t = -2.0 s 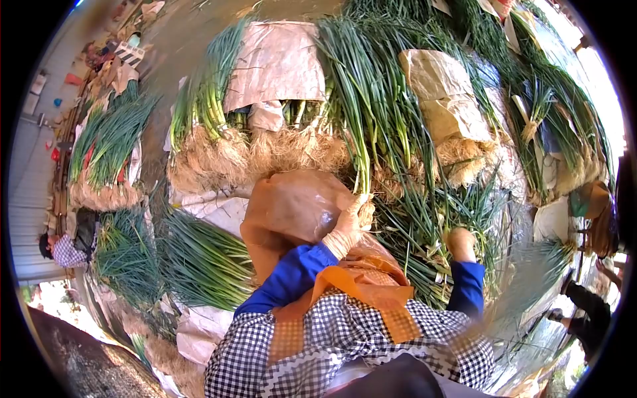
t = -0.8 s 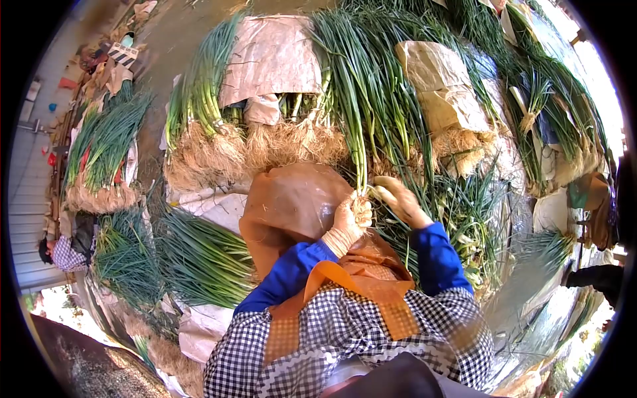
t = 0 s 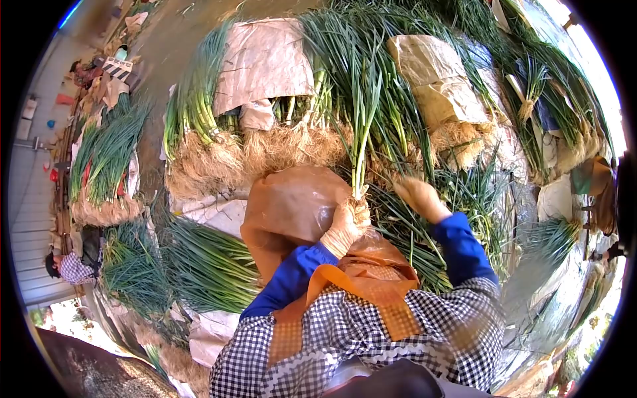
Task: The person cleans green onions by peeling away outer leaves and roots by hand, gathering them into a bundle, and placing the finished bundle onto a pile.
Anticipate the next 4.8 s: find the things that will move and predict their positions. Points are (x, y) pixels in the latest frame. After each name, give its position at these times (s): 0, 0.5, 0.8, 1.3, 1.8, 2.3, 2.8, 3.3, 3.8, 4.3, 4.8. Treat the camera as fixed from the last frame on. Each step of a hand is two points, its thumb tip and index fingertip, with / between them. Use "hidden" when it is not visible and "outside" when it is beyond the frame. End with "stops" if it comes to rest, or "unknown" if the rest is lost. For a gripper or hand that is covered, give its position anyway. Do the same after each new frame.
bunch of green onions: (362, 139) (352, 134) (356, 138) (352, 134) (327, 132) (301, 124) (338, 138) (352, 136) stops
green onion with roots: hidden hidden hidden hidden (363, 114) (363, 108) (366, 138) hidden hidden hidden hidden
left hand: (356, 193)/(366, 189) (347, 189)/(353, 191) (355, 193)/(366, 196) (357, 190)/(362, 192) (343, 187)/(349, 186) (338, 177)/(339, 176) (369, 194)/(371, 192) (364, 191)/(367, 186) (364, 190)/(364, 186) stops
right hand: (396, 189)/(403, 187) (369, 171)/(371, 183) (358, 153)/(354, 161) (416, 228)/(432, 225) (430, 185)/(419, 191) (360, 141)/(372, 139) (376, 181)/(381, 188) (379, 153)/(375, 161) (361, 162)/(363, 166) (376, 138)/(382, 141) (380, 209)/(387, 218)

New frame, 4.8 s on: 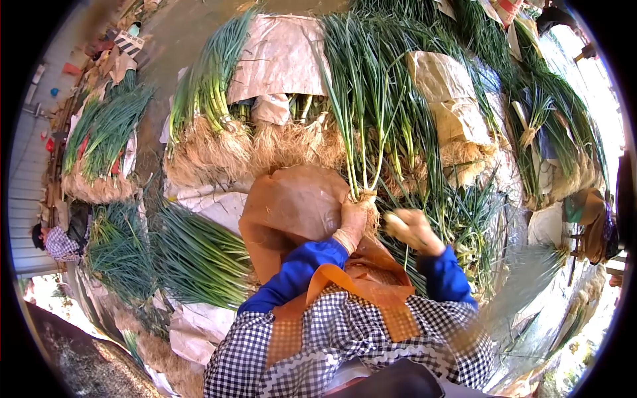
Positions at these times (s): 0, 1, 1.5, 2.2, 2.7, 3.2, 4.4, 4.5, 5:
bunch of green onions: (362, 141) (367, 142) (341, 122) (335, 145) (337, 142) (353, 147) (357, 145) stops
left hand: (374, 198)/(369, 193) (367, 194)/(371, 194) (349, 181)/(357, 174) (375, 203)/(378, 198) (377, 201)/(378, 197) (378, 205)/(379, 199) (370, 209)/(372, 201) (367, 206)/(369, 198) (372, 204)/(372, 202)
right hand: (389, 216)/(394, 225) (385, 175)/(378, 179) (387, 150)/(394, 154) (398, 186)/(402, 195) (409, 194)/(402, 198) (457, 207)/(455, 210) (376, 201)/(378, 196) (389, 215)/(390, 219) (377, 152)/(382, 151)

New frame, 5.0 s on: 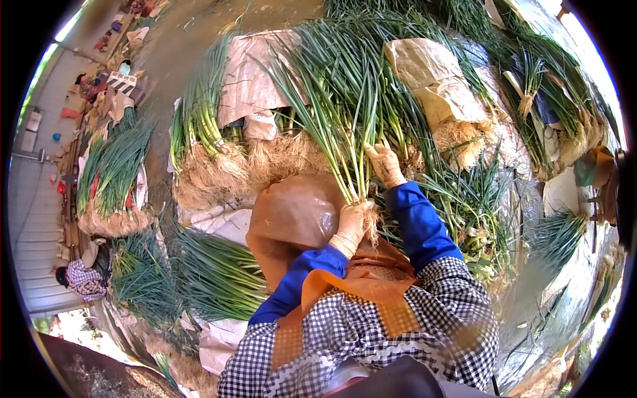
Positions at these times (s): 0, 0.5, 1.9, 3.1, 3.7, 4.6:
bunch of green onions: (344, 144) (355, 148) (356, 153) (353, 149) (351, 148) (347, 145)
left hand: (369, 201)/(368, 200) (384, 205)/(389, 202) (383, 213)/(383, 212) (392, 206)/(393, 202) (379, 203)/(383, 201) (376, 202)/(373, 193)
right hand: (366, 150)/(372, 147) (437, 169)/(426, 179) (384, 172)/(395, 181) (392, 162)/(396, 165) (421, 204)/(421, 201) (372, 185)/(366, 185)

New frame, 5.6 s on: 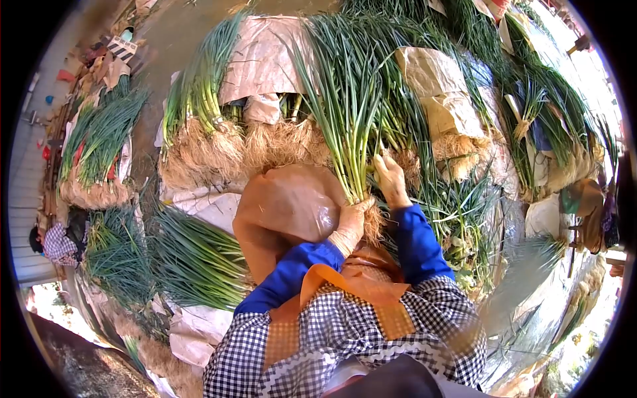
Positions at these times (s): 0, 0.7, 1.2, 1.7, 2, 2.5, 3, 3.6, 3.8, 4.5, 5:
bunch of green onions: (350, 141) (332, 124) (351, 144) (350, 146) (347, 141) (338, 140) (346, 141) (348, 138) (335, 140) (334, 140) (339, 142)
green onion with roots: hidden hidden hidden hidden hidden hidden hidden (380, 151) (374, 153) (385, 153) (408, 149)
left hand: (371, 200)/(370, 195) (350, 180)/(351, 173) (377, 205)/(384, 203) (372, 205)/(376, 198) (370, 201)/(377, 193) (361, 195)/(370, 187) (371, 201)/(373, 195) (366, 199)/(378, 195) (357, 205)/(364, 201) stops
right hand: (378, 162)/(376, 171) (380, 148)/(391, 148) (389, 195)/(382, 196) (385, 184)/(387, 195) (418, 202)/(424, 197) (411, 219)/(418, 227) (370, 166)/(373, 167) (376, 177)/(371, 165) (381, 172)/(380, 174) (387, 175)/(385, 176) (404, 174)/(400, 175)

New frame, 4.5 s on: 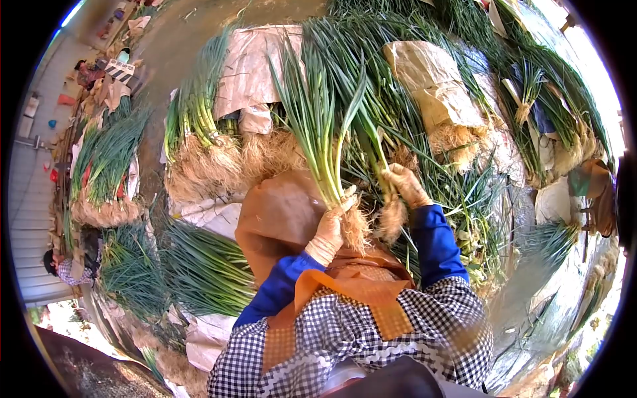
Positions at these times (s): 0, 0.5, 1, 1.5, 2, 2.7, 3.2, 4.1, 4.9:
bunch of green onions: (322, 144) (328, 146) (336, 150) (333, 149) (332, 142) (306, 143) (327, 152) (326, 141) (308, 139)
green onion with roots: (377, 151) (401, 145) (367, 159) (364, 160) hidden hidden hidden hidden hidden
left hand: (351, 200)/(356, 198) (351, 203)/(360, 198) (360, 207)/(363, 201) (349, 205)/(355, 198) (341, 207)/(350, 202) (342, 205)/(346, 194) (360, 209)/(366, 206) (340, 209)/(347, 189) (341, 194)/(342, 177)
right hand: (381, 174)/(380, 175) (399, 171)/(396, 172) (369, 186)/(369, 189) (371, 186)/(368, 188) (353, 195)/(354, 183) (376, 166)/(372, 169) (362, 184)/(369, 189) (433, 272)/(434, 267) (418, 268)/(413, 266)

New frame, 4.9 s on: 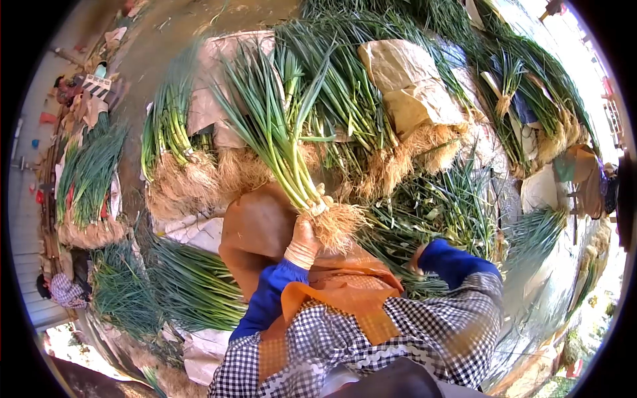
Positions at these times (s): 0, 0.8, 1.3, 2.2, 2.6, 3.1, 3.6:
bunch of green onions: (283, 151) (283, 152) (285, 150) (310, 161) (315, 160) (312, 161) (312, 156)
left hand: (321, 206)/(321, 187) (321, 208)/(326, 188) (323, 208)/(329, 190) (353, 215)/(356, 211) (356, 216)/(359, 213) (346, 213)/(351, 207) (345, 216)/(350, 214)
right hand: (406, 270)/(401, 268) (399, 158)/(398, 166) (363, 148)/(378, 143) (366, 183)/(368, 180) (367, 159)/(379, 161) (429, 247)/(436, 242) (356, 158)/(364, 163)

